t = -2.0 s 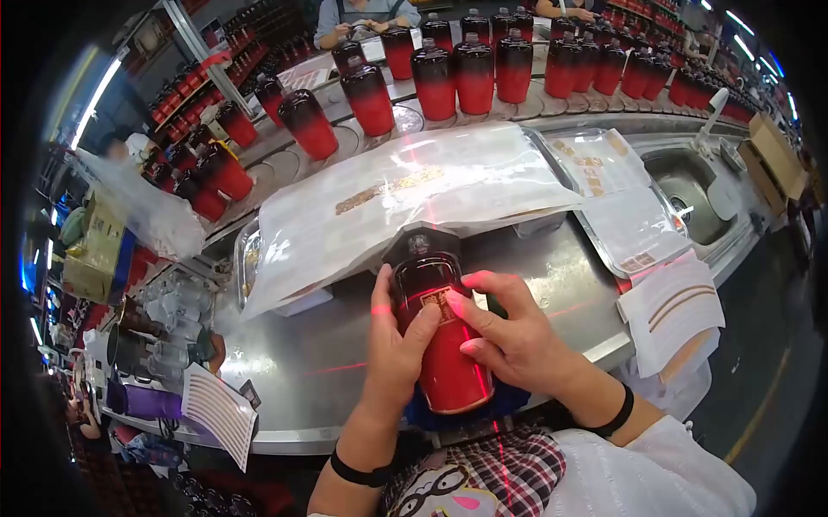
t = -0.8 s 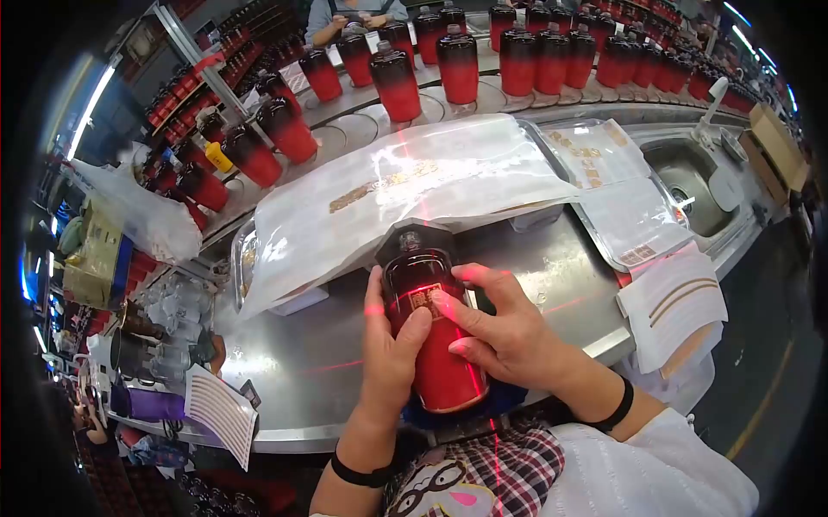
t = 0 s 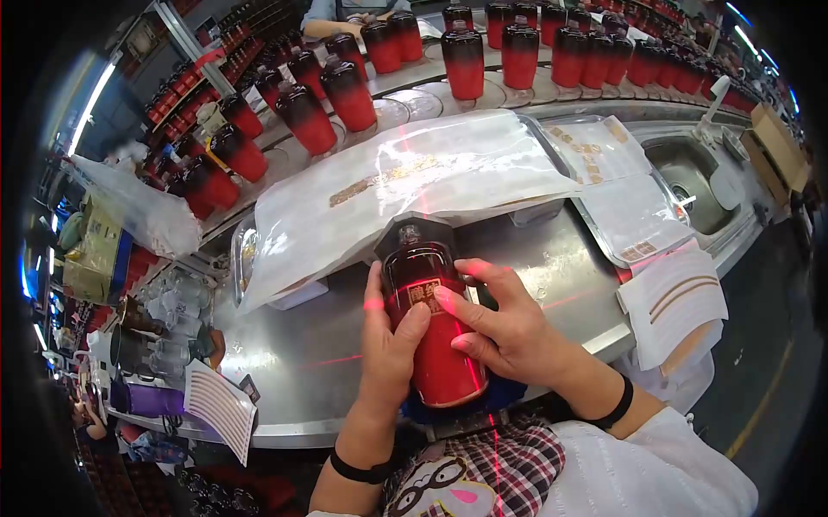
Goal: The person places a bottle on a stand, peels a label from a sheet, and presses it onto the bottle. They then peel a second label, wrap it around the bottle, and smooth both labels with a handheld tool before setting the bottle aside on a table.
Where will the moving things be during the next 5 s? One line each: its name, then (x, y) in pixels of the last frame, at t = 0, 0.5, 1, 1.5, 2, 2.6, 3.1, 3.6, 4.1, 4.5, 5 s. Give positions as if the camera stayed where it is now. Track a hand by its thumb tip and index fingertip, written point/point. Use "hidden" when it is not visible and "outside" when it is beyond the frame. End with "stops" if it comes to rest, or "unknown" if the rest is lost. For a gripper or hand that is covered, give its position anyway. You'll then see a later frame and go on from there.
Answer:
red and black bottle: (433, 319) (433, 319) (431, 323) (418, 322) (406, 321) (402, 306) (422, 370) outside outside outside outside
dark green scraper: hidden (500, 289) (401, 266) (431, 259) (475, 264) hidden hidden hidden hidden hidden hidden
left hand: (421, 303)/(385, 261) (421, 304)/(386, 263) (413, 297)/(380, 261) (362, 322)/(362, 284) (403, 310)/(404, 260) (355, 268)/(358, 249) (380, 291)/(392, 286) outside outside outside outside
right hand: (456, 340)/(442, 294) (493, 300)/(493, 261) (411, 263)/(405, 234) (419, 274)/(419, 255) (460, 262)/(468, 248) (443, 72)/(431, 60) (337, 106)/(346, 92) (474, 32)/(469, 1) (471, 28)/(470, 2) (461, 0)/outside outside

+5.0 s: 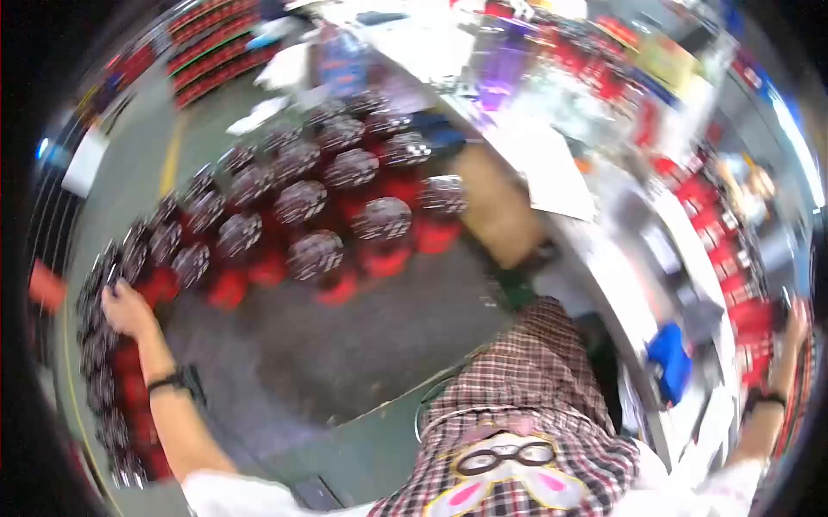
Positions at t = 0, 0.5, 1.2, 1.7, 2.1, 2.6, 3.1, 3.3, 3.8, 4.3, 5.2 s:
red and black bottle: hidden (734, 340) (703, 338) (704, 336) (700, 338) (691, 337) (670, 332) (661, 331) (672, 338) (670, 334) (709, 340)
gold character label: hidden hidden hidden hidden hidden hidden hidden hidden hidden (732, 406) (756, 346)
left hand: (117, 276)/(103, 286) (727, 322)/(723, 279) (719, 323)/(703, 298) (678, 379)/(711, 322) (673, 381)/(709, 325) (672, 382)/(696, 315) (650, 368)/(680, 306) (649, 363)/(664, 298) (649, 374)/(684, 313) (654, 365)/(678, 307) (685, 375)/(720, 315)
right hand: (793, 300)/(797, 290) (771, 313)/(761, 309) (723, 331)/(712, 324) (705, 360)/(708, 345) (713, 401)/(723, 380) (713, 417)/(715, 405) (718, 434)/(717, 438) (729, 420)/(731, 422) (732, 407)/(730, 414) (734, 412)/(733, 417) (760, 349)/(761, 354)

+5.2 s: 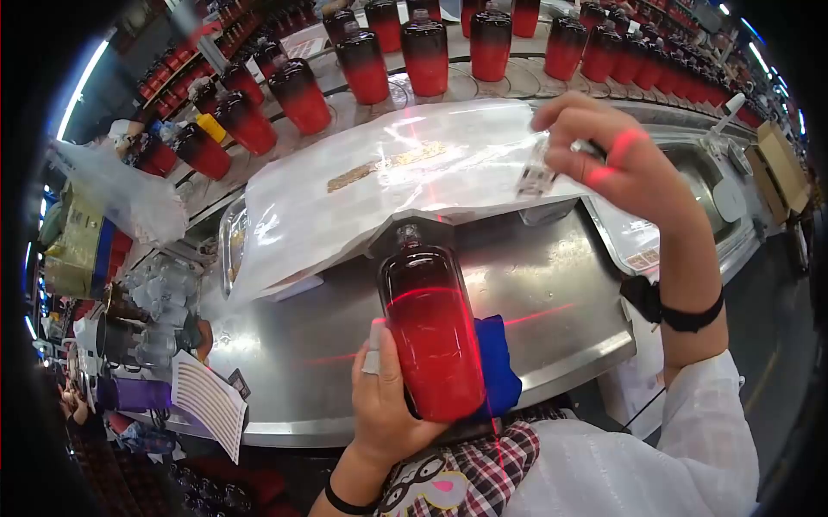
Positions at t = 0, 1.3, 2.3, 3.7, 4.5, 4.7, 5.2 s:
red and black bottle: (431, 328) (422, 342) stops
gold character label: (536, 171) (414, 320) (412, 321) (409, 316) stops
left hand: (460, 395)/(382, 323) (405, 337)/(368, 277) (410, 341)/(369, 280) (404, 339)/(367, 279) stops
right hand: (552, 162)/(567, 157) (410, 292)/(421, 279) (407, 294)/(418, 277) (435, 323)/(419, 271) (446, 366)/(424, 325) stops

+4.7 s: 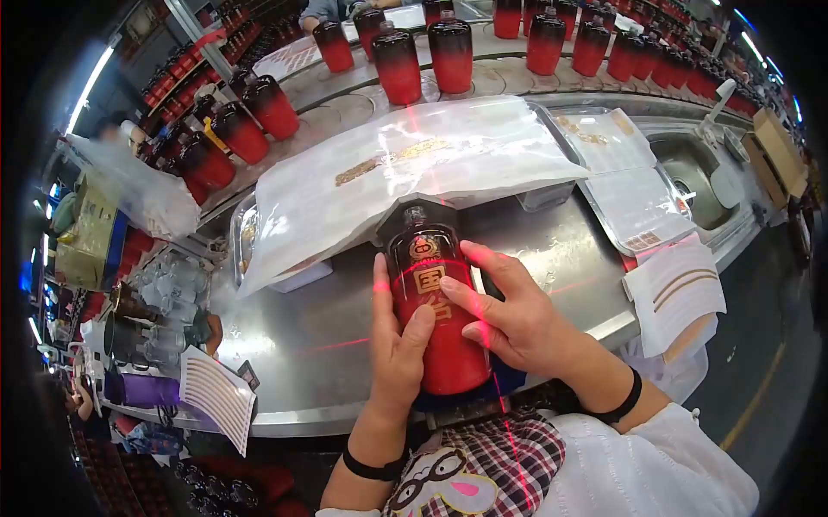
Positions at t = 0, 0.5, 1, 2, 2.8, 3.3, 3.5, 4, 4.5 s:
dark green scraper: hidden hidden hidden (495, 245) (493, 267) (493, 263) (490, 267) (477, 262) (452, 250)
left hand: (426, 305)/(387, 255) (423, 304)/(389, 255) (425, 298)/(387, 254) (457, 337)/(400, 263) (419, 267)/(409, 220) (409, 295)/(408, 255) (423, 290)/(428, 242) (409, 310)/(408, 270) (395, 335)/(375, 297)
right hand: (465, 329)/(446, 286) (466, 333)/(445, 287) (466, 331)/(444, 286) (474, 223)/(470, 205) (481, 259)/(485, 234) (480, 256)/(482, 231) (473, 257)/(475, 238) (465, 251)/(466, 230) (440, 265)/(441, 239)

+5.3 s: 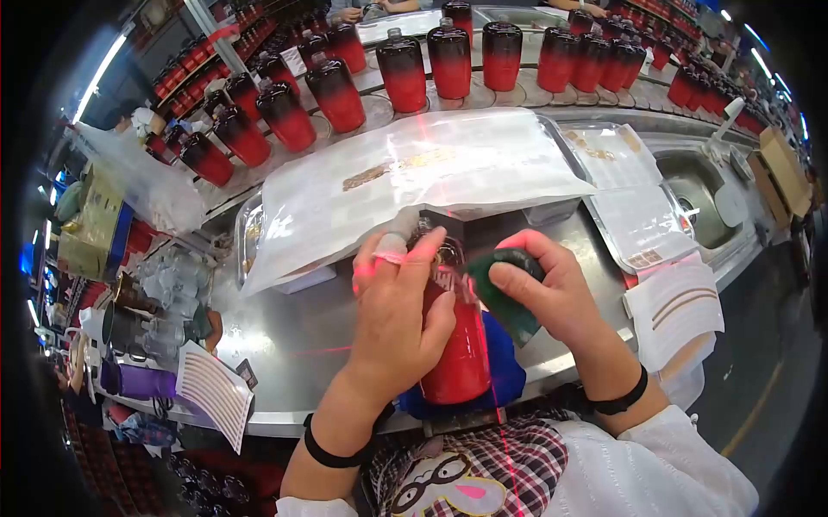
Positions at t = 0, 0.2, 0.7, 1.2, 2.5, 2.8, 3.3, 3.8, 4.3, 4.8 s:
dark green scraper: (506, 290) (516, 293) (503, 294) (489, 296) hidden (508, 287) (450, 321) (485, 311) (486, 311) (494, 300)
left hand: (437, 295)/(437, 237) (433, 310)/(438, 287) (429, 351)/(423, 315) (434, 322)/(392, 279) (472, 354)/(433, 287) (485, 380)/(447, 316) (462, 379)/(433, 335) (491, 381)/(454, 318) (493, 383)/(441, 313) (488, 391)/(438, 322)
right hand: (492, 275)/(492, 262) (504, 277)/(503, 266) (486, 300)/(465, 270) (485, 327)/(452, 304) (484, 317)/(454, 285) (504, 292)/(506, 251) (479, 335)/(462, 312) (481, 298)/(481, 281) (482, 299)/(485, 280) (485, 288)/(488, 275)

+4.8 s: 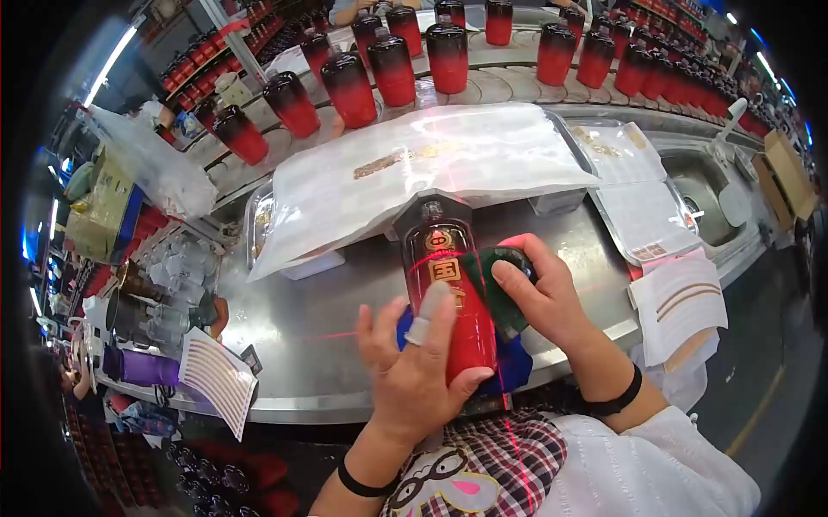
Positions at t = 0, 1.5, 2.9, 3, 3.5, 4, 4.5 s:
left hand: (496, 371)/(448, 300) (501, 348)/(456, 269) (498, 361)/(456, 286) (500, 362)/(463, 290) (484, 316)/(441, 244) (483, 361)/(457, 306) (475, 366)/(455, 322)

